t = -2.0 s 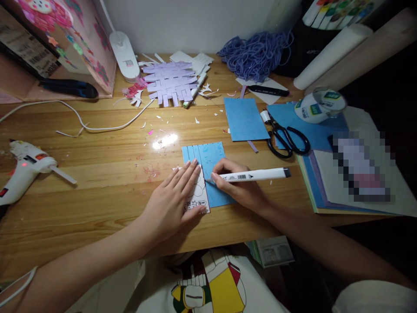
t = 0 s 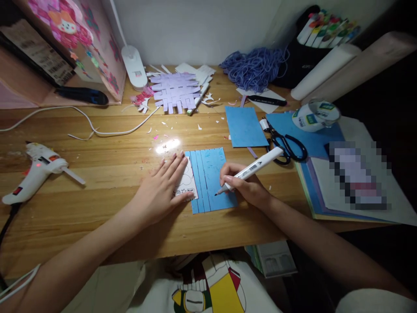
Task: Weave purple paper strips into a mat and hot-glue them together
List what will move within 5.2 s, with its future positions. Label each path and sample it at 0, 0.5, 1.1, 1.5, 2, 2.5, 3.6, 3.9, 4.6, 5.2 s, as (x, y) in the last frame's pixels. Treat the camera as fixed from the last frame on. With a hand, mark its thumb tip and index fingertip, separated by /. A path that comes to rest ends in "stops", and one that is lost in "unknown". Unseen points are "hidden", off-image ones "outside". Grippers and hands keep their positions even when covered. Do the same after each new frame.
white marker pen: (251, 170) (252, 163) (253, 151) (240, 146) (238, 149) (241, 152) (242, 158) (242, 154) (241, 157) (238, 162)
small white card with black drawings: (184, 179) (189, 179) (199, 170) (199, 170) (199, 171) hidden (199, 169) hidden hidden (199, 170)
left hand: (196, 195)/(190, 159) (199, 193)/(198, 159) (209, 183)/(206, 149) stops
right hand: (223, 177)/(225, 185) (227, 167)/(227, 176) (224, 150)/(225, 158) (212, 144)/(214, 147) (211, 148)/(214, 152) (213, 161)/(216, 162) (215, 169)/(219, 170) (214, 163)/(217, 164) (215, 169)/(218, 170) (217, 179)/(220, 180)

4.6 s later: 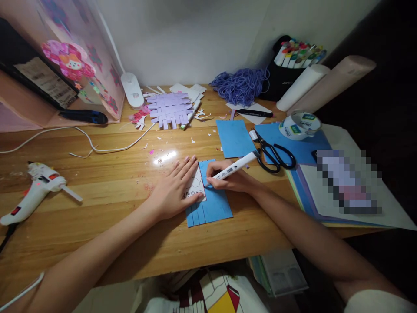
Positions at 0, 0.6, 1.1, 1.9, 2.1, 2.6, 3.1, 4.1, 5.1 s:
white marker pen: (232, 169) (229, 174) (235, 162) (232, 173) (231, 175) (231, 175) (233, 173) (231, 185) (230, 179)
small white card with black drawings: hidden (193, 182) (196, 207) (198, 206) stops
right hand: (208, 181)/(211, 182) (210, 191)/(213, 192) (211, 177)/(215, 179) (209, 186)/(216, 188) (209, 188)/(216, 190) (209, 189)/(215, 191) (208, 182)/(215, 185) (211, 202)/(217, 202) (211, 195)/(217, 198)

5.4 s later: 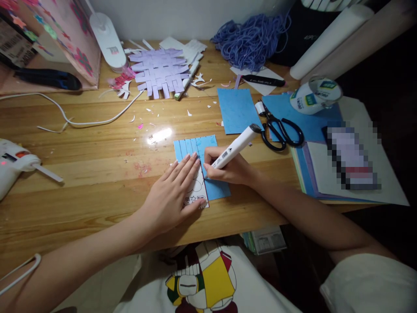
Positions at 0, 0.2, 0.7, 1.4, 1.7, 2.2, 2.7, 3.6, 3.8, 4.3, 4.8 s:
white marker pen: (231, 151) (230, 157) (227, 168) (256, 124) (250, 125) (237, 133) (236, 133) (237, 133) (237, 133) (240, 134) (241, 137)
small white card with black drawings: (194, 184) (194, 184) (194, 184) (179, 162) (184, 161) (194, 160) stops
right hand: (206, 165)/(213, 170) (206, 175)/(214, 178) (206, 191)/(214, 192) (227, 129)/(230, 139) (223, 128)/(225, 139) (206, 131)/(209, 135) (206, 133)/(208, 136) (206, 133)/(208, 136) (206, 134)/(209, 136) (207, 139)/(211, 143) (209, 150)/(213, 151)

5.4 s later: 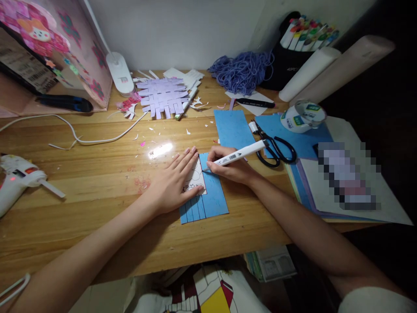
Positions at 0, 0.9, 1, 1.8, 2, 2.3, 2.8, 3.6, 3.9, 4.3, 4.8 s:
white marker pen: (237, 156) (237, 155) (236, 155) (242, 146) (241, 146) (240, 147) (241, 146) (236, 156) (236, 158) (235, 165) (234, 168)
small white card with black drawings: (194, 175) hidden hidden hidden (195, 189) (195, 191) hidden hidden hidden (198, 195) (198, 195)
right hand: (207, 165)/(212, 166) (207, 164)/(213, 167) (207, 166)/(213, 168) (212, 149)/(215, 155) (211, 149)/(214, 155) (211, 150)/(213, 156) (211, 152)/(214, 158) (207, 163)/(213, 167) (207, 167)/(214, 171) (208, 180)/(216, 182) (210, 183)/(216, 185)

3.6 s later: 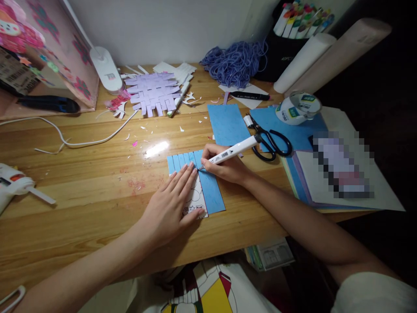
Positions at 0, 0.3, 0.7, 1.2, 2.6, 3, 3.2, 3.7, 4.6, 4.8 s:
white marker pen: (230, 152) (230, 154) (229, 162) (229, 164) (251, 187) (319, 194) (351, 171) (286, 218) (234, 171) (235, 173)
right hand: (201, 161)/(207, 165) (201, 165)/(209, 168) (203, 178)/(211, 180) (205, 181)/(211, 183) (208, 186)/(217, 190) (275, 166)/(281, 156) (345, 149)/(339, 142) (248, 184)/(239, 174) (206, 180)/(218, 184) (206, 184)/(217, 187)

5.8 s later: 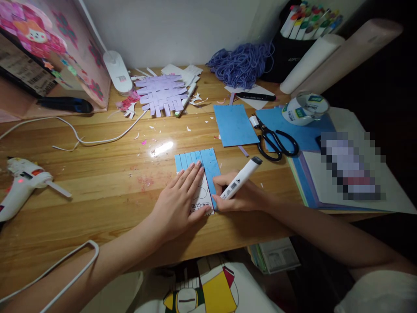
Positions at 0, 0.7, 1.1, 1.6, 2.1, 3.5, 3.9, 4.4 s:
white marker pen: (238, 182) (266, 150) (262, 148) (259, 146) (243, 150) (245, 152) (247, 158) (251, 166)
small white card with black drawings: (200, 192) (177, 169) (178, 172) (193, 176) (201, 173) stops
left hand: (210, 207)/(206, 170) (188, 182)/(180, 149) (189, 183)/(185, 150) (205, 186)/(200, 151) (210, 185)/(205, 150) stops
right hand: (214, 198)/(225, 199) (233, 148)/(242, 161) (234, 142)/(242, 158) (230, 143)/(239, 157) (214, 148)/(220, 149) (214, 160)/(223, 162) (215, 164)/(224, 165) (216, 169)/(226, 170)

